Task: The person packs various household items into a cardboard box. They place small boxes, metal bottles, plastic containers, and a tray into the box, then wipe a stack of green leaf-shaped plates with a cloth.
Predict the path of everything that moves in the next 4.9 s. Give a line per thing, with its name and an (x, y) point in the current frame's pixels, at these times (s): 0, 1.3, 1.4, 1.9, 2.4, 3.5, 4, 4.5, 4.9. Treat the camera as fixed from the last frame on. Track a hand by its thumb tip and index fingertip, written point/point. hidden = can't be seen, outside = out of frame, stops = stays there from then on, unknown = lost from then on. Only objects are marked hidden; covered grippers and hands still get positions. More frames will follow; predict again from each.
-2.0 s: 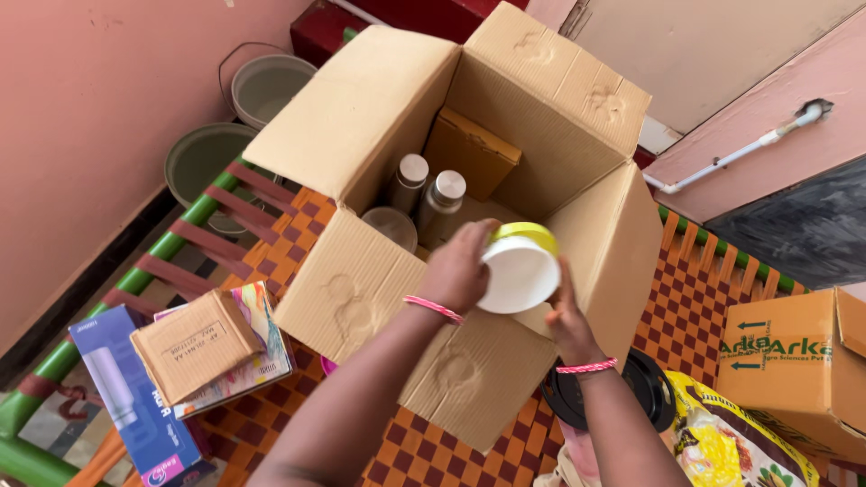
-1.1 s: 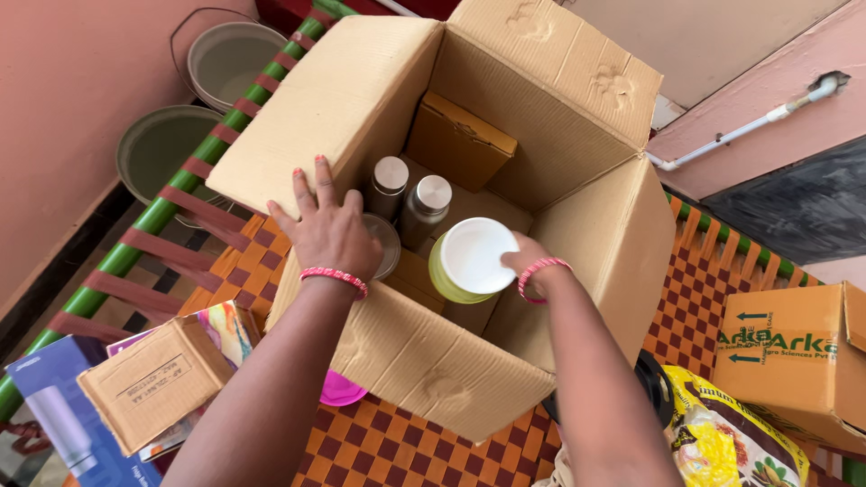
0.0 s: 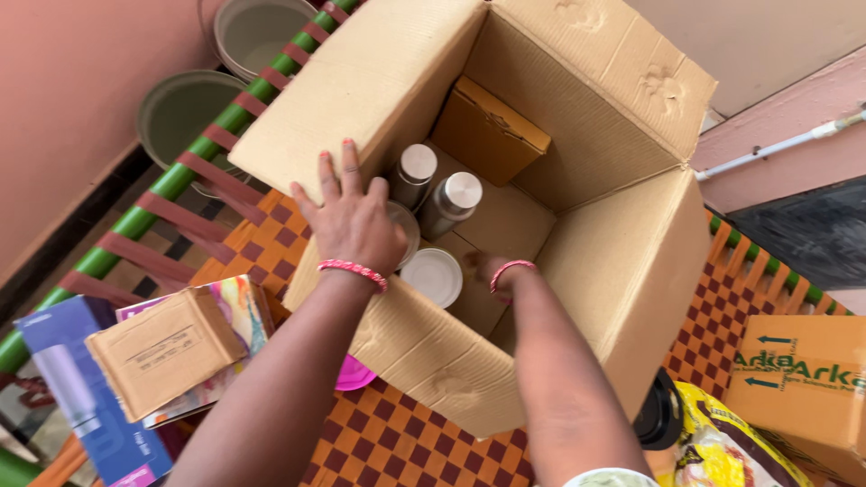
round magenta plastic lid: (353, 372) (349, 400) (340, 420) (385, 255) (484, 220) (531, 252) (488, 250) (502, 230) (502, 230)
left hand: (384, 225)/(379, 198) (312, 412)/(317, 379) (304, 414)/(309, 388) (366, 288)/(338, 232) (446, 233)/(445, 190) (435, 248)/(434, 235) stops
right hand: (476, 278)/(466, 252) (435, 354)/(432, 299) (435, 353)/(430, 299) (433, 327)/(492, 240) (502, 281)/(515, 249) (557, 273)/(574, 257) (518, 252)/(522, 247) (527, 255)/(525, 249) (536, 236)/(536, 224)

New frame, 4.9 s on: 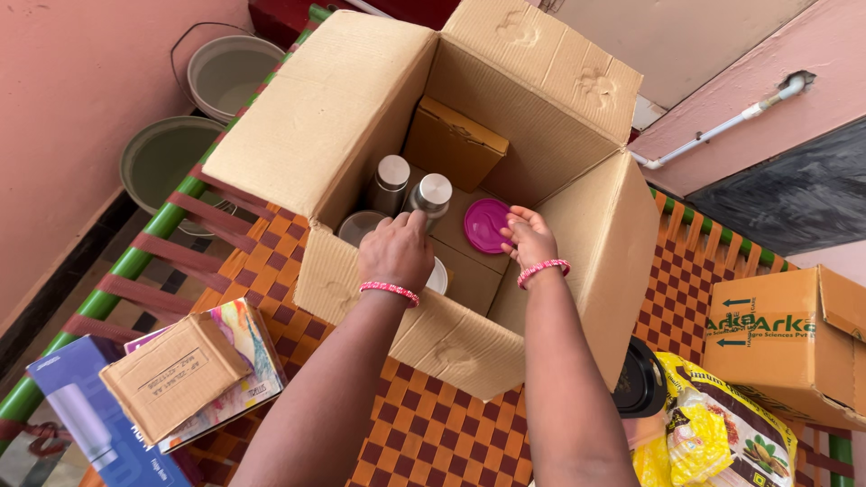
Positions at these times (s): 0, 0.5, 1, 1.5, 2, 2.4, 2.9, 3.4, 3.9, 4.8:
small brown cardboard box with printed code: (175, 377) (175, 377) (175, 377) (175, 377) (211, 375) (223, 372) (402, 369) (410, 381) stops
colorful printed box: (240, 373) (240, 373) (240, 373) (240, 373) (267, 375) (279, 368) (407, 387) stops
long blue Aura bottle box: (95, 419) (95, 419) (95, 419) (95, 419) (95, 419) (95, 419) (95, 419) outside (252, 476) outside
left hand: (422, 238)/(419, 230) (421, 235)/(420, 231) (390, 290)/(364, 265) (242, 368)/(147, 375) (265, 392)/(184, 364) (210, 388)/(160, 379) (332, 374)/(304, 368) (231, 453)/(143, 464) (351, 435)/(263, 441) (539, 485)/(521, 467)
right hand: (514, 222)/(514, 212) (438, 274)/(438, 267) (449, 265)/(448, 267) (444, 267)/(442, 267) (443, 267)/(443, 270) (440, 268)/(439, 268) (441, 266)/(441, 267) (446, 263)/(447, 265) (451, 273)/(447, 262) (565, 463)/(559, 437)

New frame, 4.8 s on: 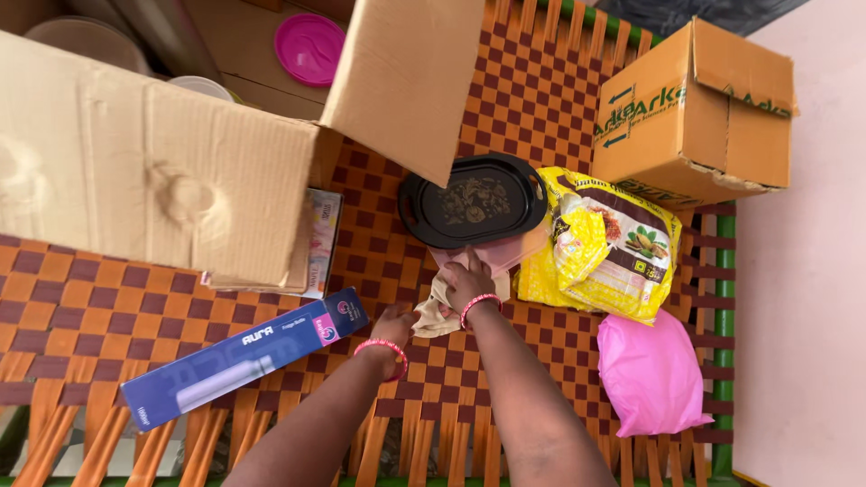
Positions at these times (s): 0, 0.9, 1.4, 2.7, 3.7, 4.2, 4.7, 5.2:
black oval tray: (472, 200) (480, 224) (468, 240) outside (301, 54) (337, 78) (327, 87) (327, 91)
translucent pink rectangular lid: (494, 249) (529, 221) (624, 231) outside outside (358, 12) (346, 34) (336, 51)
left hand: (418, 313)/(407, 302) (403, 262)/(395, 253) (366, 261)/(378, 267) outside outside outside outside outside
right hand: (452, 289)/(445, 267) (505, 264)/(517, 254) (634, 260)/(658, 261) (617, 47)/outside outside outside (352, 29)/outside (367, 50)/(359, 35)

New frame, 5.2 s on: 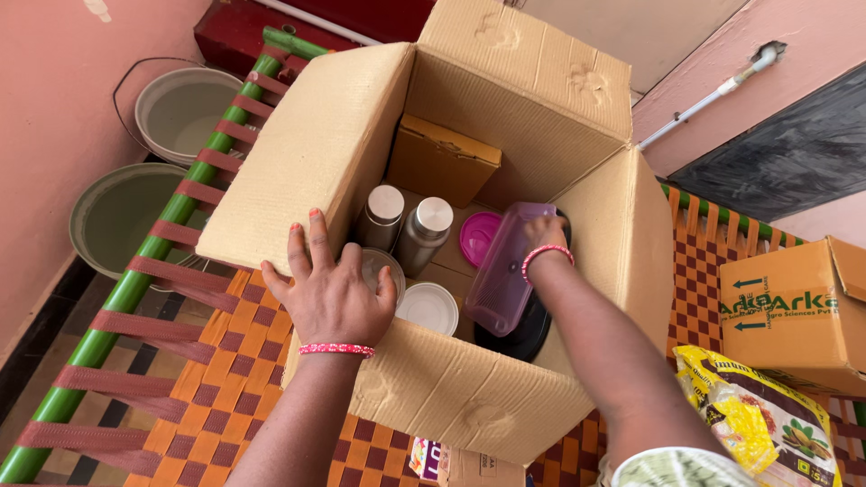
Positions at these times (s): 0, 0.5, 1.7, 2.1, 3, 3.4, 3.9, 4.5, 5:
black oval tray: (525, 318) (533, 298) (551, 291) (551, 291) hidden hidden hidden hidden hidden
translucent pink rectangular lid: (510, 269) (520, 288) (513, 295) (513, 295) (513, 295) hidden hidden hidden hidden
yellow rice bag: (755, 422) (755, 422) (755, 422) (755, 422) (755, 422) (755, 422) (764, 461) (734, 433) (710, 422)
left hand: (382, 273)/(356, 266) (383, 270)/(357, 264) (383, 271)/(356, 264) (375, 262)/(351, 257) (668, 441)/(674, 417) outside/(602, 455) outside/(585, 459) outside/(584, 454) outside/(592, 462)
right hand: (541, 271)/(529, 257) (532, 253)/(536, 251) (551, 274)/(512, 257) (555, 347)/(550, 319) (671, 430)/(676, 404) outside outside outside/(764, 486) outside/(661, 468)

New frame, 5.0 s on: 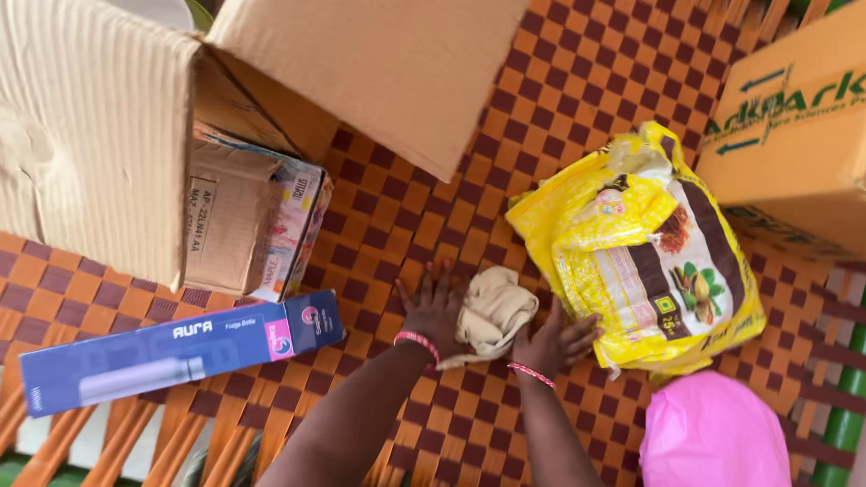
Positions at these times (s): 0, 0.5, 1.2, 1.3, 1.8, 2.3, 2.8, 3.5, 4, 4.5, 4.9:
crumpled beige cloth: (494, 314) (494, 314) (480, 351) (478, 356) (457, 375) (452, 384) (433, 408) (419, 392) (411, 406) (403, 427) (428, 482)
yellow rice bag: (639, 254) (623, 268) stops
left hand: (476, 351)/(459, 275) (471, 387)/(471, 333) (443, 392)/(456, 360) (446, 397)/(457, 365) (438, 414)/(455, 387) (438, 415)/(454, 387) (430, 429)/(446, 385) (231, 307)/(134, 254) (246, 322)/(159, 266) (420, 397)/(421, 340) (438, 394)/(438, 343)
right hand: (524, 318)/(557, 297) (527, 320)/(546, 301) (502, 356)/(515, 341) (500, 364)/(511, 353) (476, 368)/(480, 356) (474, 368)/(477, 357) (470, 364)/(470, 351) (471, 348)/(470, 337) (469, 345)/(470, 334) (464, 346)/(468, 328) (595, 421)/(618, 414)

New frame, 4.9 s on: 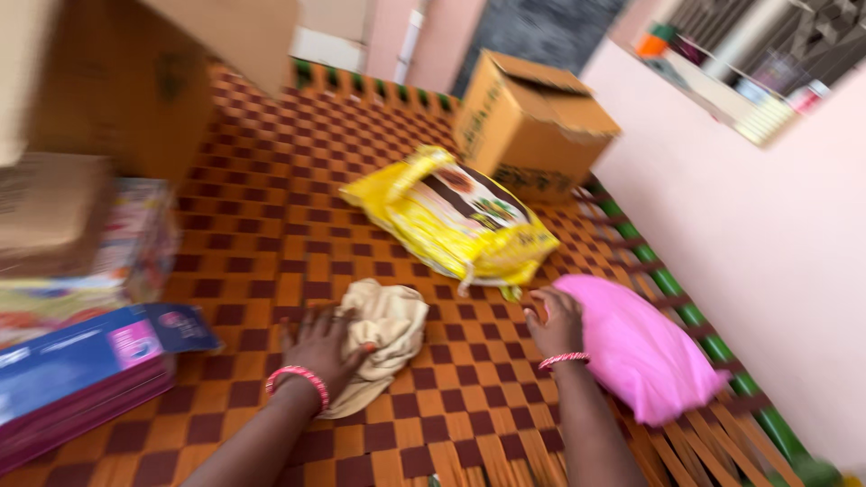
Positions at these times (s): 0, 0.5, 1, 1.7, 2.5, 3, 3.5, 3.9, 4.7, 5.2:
crumpled beige cloth: (379, 338) (337, 389) stops
yellow rice bag: (455, 219) (455, 219) (455, 219) (445, 212) (486, 246) (481, 250) (491, 233) (496, 258) (484, 296) (477, 277)
left hand: (372, 348)/(347, 306) (365, 301)/(340, 258) (354, 272)/(341, 251) (350, 312)/(351, 297) (360, 314)/(370, 287) (379, 335)/(382, 305) (452, 194)/(443, 186) (458, 166)/(450, 164) (459, 220)/(469, 216) (304, 203)/(274, 210)
right hand: (527, 314)/(535, 295) (570, 325)/(574, 302) (571, 309)/(576, 303) (454, 281)/(449, 262) (577, 147)/(582, 118) (516, 218)/(510, 178) (459, 281)/(460, 261) (450, 289)/(458, 255) (482, 260)/(484, 253) (487, 254)/(486, 248)

